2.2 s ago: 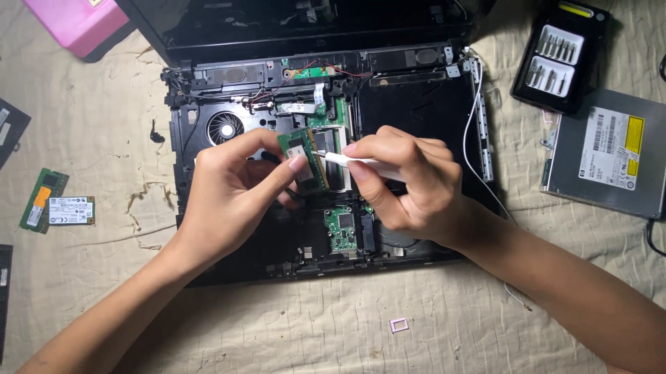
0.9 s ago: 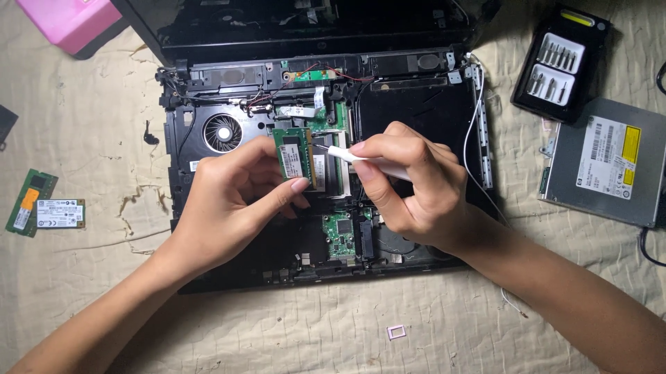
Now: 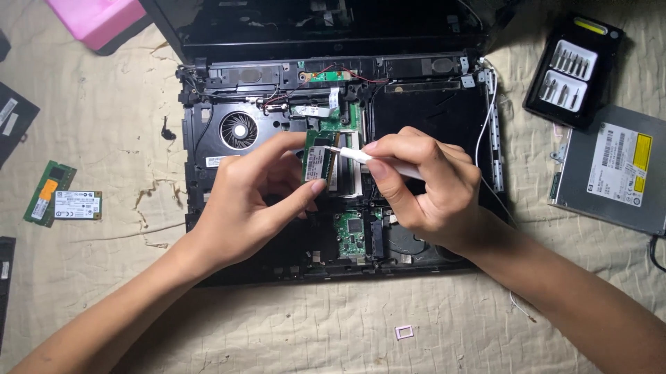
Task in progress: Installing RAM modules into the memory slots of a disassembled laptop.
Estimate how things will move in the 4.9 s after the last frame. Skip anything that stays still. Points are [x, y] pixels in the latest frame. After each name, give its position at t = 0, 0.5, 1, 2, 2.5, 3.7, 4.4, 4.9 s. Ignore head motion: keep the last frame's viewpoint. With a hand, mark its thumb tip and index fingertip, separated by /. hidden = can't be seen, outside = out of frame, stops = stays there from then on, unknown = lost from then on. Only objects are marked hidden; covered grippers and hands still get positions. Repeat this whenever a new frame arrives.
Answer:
green RAM module with white label: [319, 160] [320, 161] [318, 161] [320, 162] [321, 161] hidden [314, 146] [321, 161]
white precision screwdriver: [376, 161] [376, 163] [374, 164] [375, 165] [376, 164] [368, 170] [395, 135] [386, 148]
left hand: [320, 188]/[311, 149] [321, 188]/[312, 150] [321, 189]/[313, 152] [322, 188]/[314, 153] [321, 189]/[313, 150] [303, 177]/[325, 140] [313, 174]/[314, 139] [318, 187]/[320, 145]
right hand: [372, 163]/[377, 148] [371, 164]/[375, 151] [370, 166]/[373, 150] [370, 167]/[373, 151] [369, 166]/[376, 150] [367, 182]/[367, 172] [377, 144]/[390, 130] [369, 149]/[386, 146]

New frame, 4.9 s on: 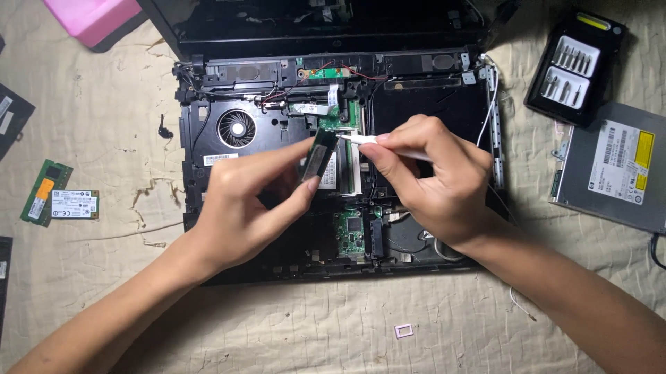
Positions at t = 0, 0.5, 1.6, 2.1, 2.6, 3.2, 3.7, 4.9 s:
green RAM module with white label: [317, 159] [319, 159] [317, 151] [320, 158] [317, 153] [318, 155] [315, 153] [292, 139]
white precision screwdriver: [383, 145] [387, 150] [393, 140] [397, 143] [387, 143] [388, 141] [392, 141] [344, 179]
left hand: [315, 185]/[316, 142] [316, 185]/[315, 140] [315, 180]/[311, 136] [316, 183]/[316, 143] [314, 179]/[311, 137] [317, 183]/[308, 141] [312, 178]/[304, 144] [304, 158]/[275, 171]
right hand: [366, 147]/[384, 144] [382, 141]/[374, 129] [381, 139]/[382, 116] [387, 138]/[392, 120] [392, 138]/[373, 122] [389, 142]/[377, 116] [387, 142]/[391, 101] [339, 189]/[342, 166]

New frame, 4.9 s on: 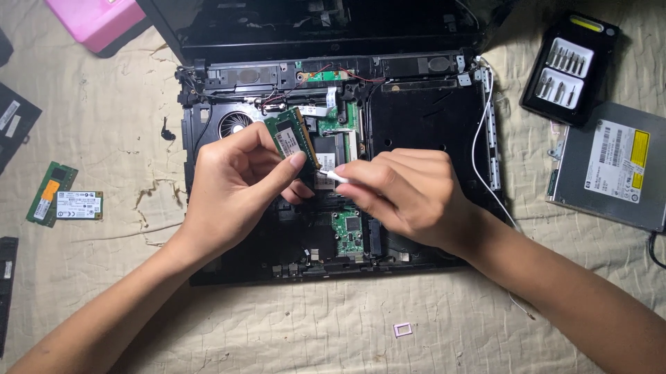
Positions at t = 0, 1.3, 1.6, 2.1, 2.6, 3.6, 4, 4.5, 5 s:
white precision screwdriver: [343, 180] [343, 199] [339, 204] [340, 201] [344, 197] [350, 191] [356, 193] [350, 193] [350, 192]
right hand: [339, 190]/[341, 166] [324, 198]/[323, 192] [325, 203]/[309, 205] [322, 202]/[309, 196] [335, 202]/[318, 192] [339, 200]/[323, 180] [326, 200]/[326, 180] [342, 201]/[322, 185] [342, 203]/[322, 185]

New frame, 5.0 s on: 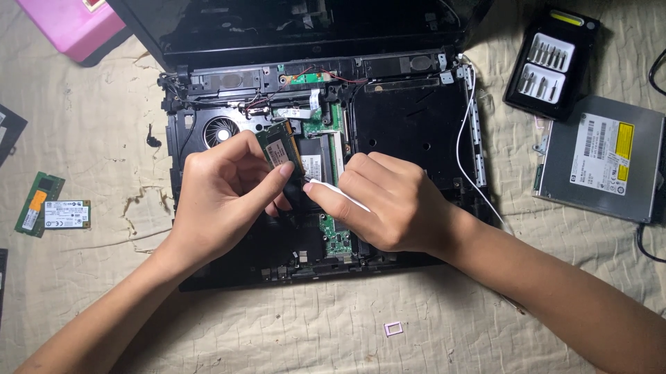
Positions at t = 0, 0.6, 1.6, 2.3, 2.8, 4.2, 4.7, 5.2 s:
right hand: [329, 203]/[309, 185] [326, 204]/[311, 185] [315, 205]/[312, 186] [333, 204]/[312, 194] [331, 204]/[312, 192] [324, 200]/[310, 191] [311, 211]/[315, 191] [321, 200]/[307, 190]

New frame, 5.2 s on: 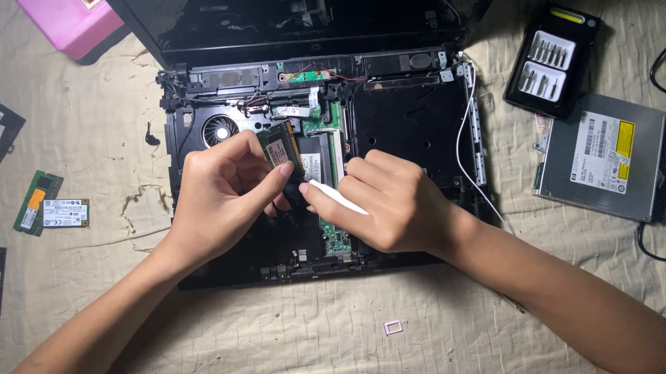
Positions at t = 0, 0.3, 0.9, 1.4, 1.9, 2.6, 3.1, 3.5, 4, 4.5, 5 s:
green RAM module with white label: [280, 151] [280, 150] [280, 150] [289, 151] [302, 161] [311, 162] [310, 161] [309, 162] [309, 164] [307, 158] [305, 159]
white precision screwdriver: [335, 195] [334, 199] [341, 190] [336, 164] [358, 152] [368, 154] [373, 154] [368, 153] [367, 150] [359, 139] [352, 140]
left hand: [292, 167]/[266, 183] [292, 167]/[266, 184] [292, 167]/[266, 182] [295, 170]/[280, 173] [304, 179]/[296, 177] [308, 183]/[306, 171] [307, 180]/[308, 172] [305, 181]/[308, 169] [307, 180]/[310, 170] [308, 177]/[305, 181] [306, 177]/[308, 171]
right hand: [321, 197]/[307, 188] [324, 203]/[302, 196] [324, 199]/[310, 181] [340, 176]/[341, 165] [352, 152]/[358, 142] [359, 149]/[353, 133] [359, 148]/[357, 127] [355, 148]/[354, 128] [362, 157]/[361, 137] [366, 149]/[362, 136] [360, 149]/[354, 138]

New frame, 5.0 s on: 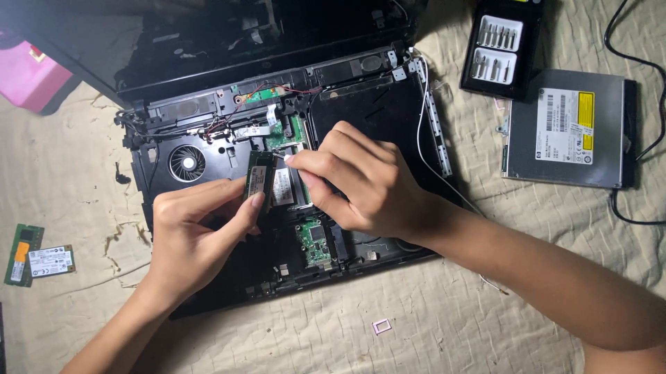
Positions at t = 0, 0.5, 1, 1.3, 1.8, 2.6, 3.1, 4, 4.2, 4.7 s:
green RAM module with white label: [259, 180] [259, 179] [256, 178] [257, 177] [259, 179] [268, 180] [235, 155] [262, 166] [249, 183] [223, 192]
white precision screwdriver: [291, 160] [291, 161] [290, 162] [292, 164] [294, 163] [290, 164] [351, 101] [346, 101] [347, 102] [360, 101]
left hand: [262, 198]/[265, 190] [262, 196]/[263, 198] [260, 196]/[259, 208] [262, 197]/[262, 201] [263, 199]/[261, 203] [256, 199]/[261, 203] [232, 179]/[210, 162] [245, 189]/[236, 161] [223, 186]/[223, 173] [62, 252]/[40, 230]
right hand: [301, 168]/[293, 158] [294, 169]/[290, 158] [297, 167]/[290, 159] [296, 177]/[293, 164] [299, 173]/[294, 161] [301, 168]/[290, 156] [347, 97]/[346, 80] [348, 85]/[338, 88] [348, 85]/[338, 90] [358, 84]/[355, 84]

